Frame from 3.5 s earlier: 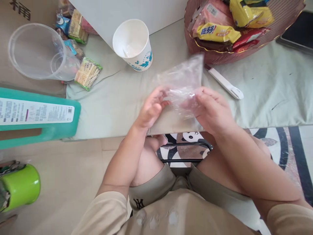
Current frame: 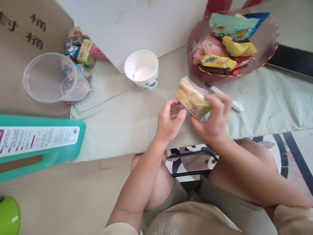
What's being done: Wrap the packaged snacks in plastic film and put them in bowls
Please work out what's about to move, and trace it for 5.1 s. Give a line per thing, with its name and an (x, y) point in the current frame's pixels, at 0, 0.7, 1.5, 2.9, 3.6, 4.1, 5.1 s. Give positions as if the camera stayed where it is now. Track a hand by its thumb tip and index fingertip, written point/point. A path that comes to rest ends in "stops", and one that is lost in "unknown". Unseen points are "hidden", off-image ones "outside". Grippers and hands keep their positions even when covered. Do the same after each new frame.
pair of green-edged snack bars: (193, 99) (189, 96) (193, 103) (194, 109) (179, 109) (185, 111) (186, 113)
white utility knife: (229, 100) (221, 99) hidden (222, 109) (229, 100) (222, 96) (224, 99)
left hand: (187, 109)/(179, 106) (194, 101)/(183, 93) (195, 113)/(184, 95) (179, 93)/(180, 92) (161, 98)/(162, 96) (181, 115)/(179, 114) (164, 117)/(156, 108)
right hand: (192, 113)/(200, 95) (222, 102)/(219, 100) unknown

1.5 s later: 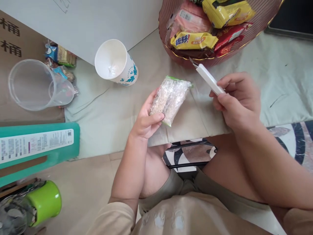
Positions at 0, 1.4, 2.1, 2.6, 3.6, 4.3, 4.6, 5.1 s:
pair of green-edged snack bars: (170, 100) (172, 106) (159, 107) (164, 109) (167, 111) (165, 116) stops
white utility knife: hidden (194, 109) (211, 93) (203, 89) (195, 97) stops
clear plastic film: hidden hidden hidden hidden (141, 116) (165, 126) (166, 126) (156, 111)
left hand: (166, 114)/(162, 90) (147, 92)/(156, 88) (133, 98)/(140, 93) (158, 115)/(158, 113) (144, 116)/(138, 107) (144, 138)/(146, 141) (143, 128)/(138, 119) (126, 91)/(124, 97)

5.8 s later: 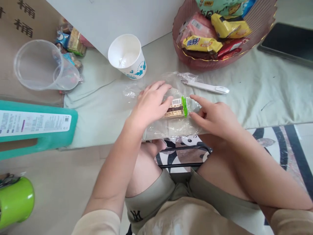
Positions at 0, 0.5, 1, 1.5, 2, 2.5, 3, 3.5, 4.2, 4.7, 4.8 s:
pair of green-edged snack bars: (172, 108) (170, 120) (169, 129) (169, 129) (169, 128) (169, 128) (168, 125) (162, 125) (162, 125) (157, 126) (157, 126)
clear plastic film: (169, 101) (177, 108) (175, 119) (174, 115) (174, 116) (175, 113) (173, 107) (168, 109) (167, 108) (171, 105) (171, 105)
left hand: (168, 97)/(170, 85) (163, 118)/(171, 104) (160, 124)/(171, 111) (160, 124)/(171, 110) (160, 125)/(171, 111) (160, 125)/(171, 112) (161, 121)/(167, 102) (147, 94)/(150, 85) (144, 98)/(146, 83) (146, 95)/(146, 88) (146, 95)/(146, 88)
right hand: (192, 114)/(189, 98) (202, 85)/(202, 82) (186, 100)/(185, 97) (191, 91)/(188, 86) (200, 86)/(205, 72) (199, 93)/(192, 75) (209, 89)/(211, 62) (181, 105)/(168, 96) (178, 102)/(170, 92) (161, 134)/(157, 112) (162, 133)/(157, 113)

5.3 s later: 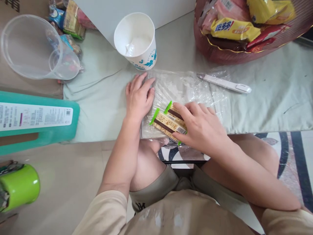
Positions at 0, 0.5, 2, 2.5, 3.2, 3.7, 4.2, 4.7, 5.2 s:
pair of green-edged snack bars: (170, 122) (170, 122) (286, 36) (252, 0) (259, 2) stops
clear plastic film: (182, 101) (183, 100) (188, 106) (188, 104) (184, 110) (180, 108) (191, 101) (201, 120) (192, 107)
left hand: (155, 88)/(156, 80) (154, 89)/(156, 79) (187, 88)/(189, 80) (190, 91)/(192, 84) (171, 75)/(177, 73) (139, 67)/(147, 64) (156, 176)/(176, 132) (162, 122)/(164, 130) (149, 95)/(151, 107)
right hand: (175, 129)/(173, 107) (177, 130)/(167, 106) (275, 64)/outside outside (220, 140)/(208, 137) (221, 136)/(221, 143) (255, 107)/(268, 103) (272, 95)/(281, 98) (250, 92)/(255, 88)

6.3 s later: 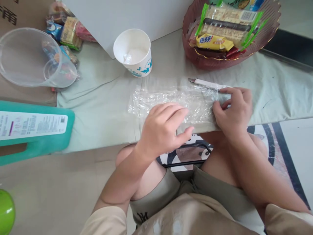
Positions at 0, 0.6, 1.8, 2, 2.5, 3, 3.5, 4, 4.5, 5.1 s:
clear plastic film: (177, 104) (191, 123) (188, 104) (187, 104) (189, 103) (189, 100) (193, 115) (180, 104) (183, 99) (184, 101)
left hand: (180, 123)/(183, 111) (180, 133)/(190, 129) (174, 96)/(176, 91) (173, 98)/(173, 91) (178, 88)/(173, 90) (177, 90)/(178, 85) (166, 97)/(168, 101) (172, 94)/(165, 83) (176, 94)/(174, 86) (170, 99)/(175, 97)
right hand: (217, 103)/(217, 94) (231, 101)/(234, 91) (197, 88)/(189, 92) (192, 94)/(189, 97) (191, 105)/(190, 95) unknown

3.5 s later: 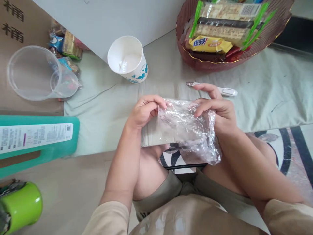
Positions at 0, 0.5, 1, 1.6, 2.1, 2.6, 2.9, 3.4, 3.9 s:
clear plastic film: (188, 125) (176, 112) (179, 107) (180, 109) (182, 112) (178, 108) (183, 122) (184, 112) (182, 111)
left hand: (161, 106)/(163, 109) (168, 102)/(160, 90) (170, 104)/(171, 93) (165, 108)/(171, 104) (159, 101)/(163, 107) (161, 110)/(161, 96) (174, 114)/(177, 94) (183, 107)/(180, 107) (180, 109)/(177, 109)
right hand: (197, 113)/(195, 119) (193, 103)/(202, 82) (187, 106)/(190, 106) (190, 102)/(194, 102) (208, 101)/(200, 107) (195, 106)/(200, 90) (181, 126)/(185, 123) (188, 109)/(189, 107) (186, 113)/(190, 113)

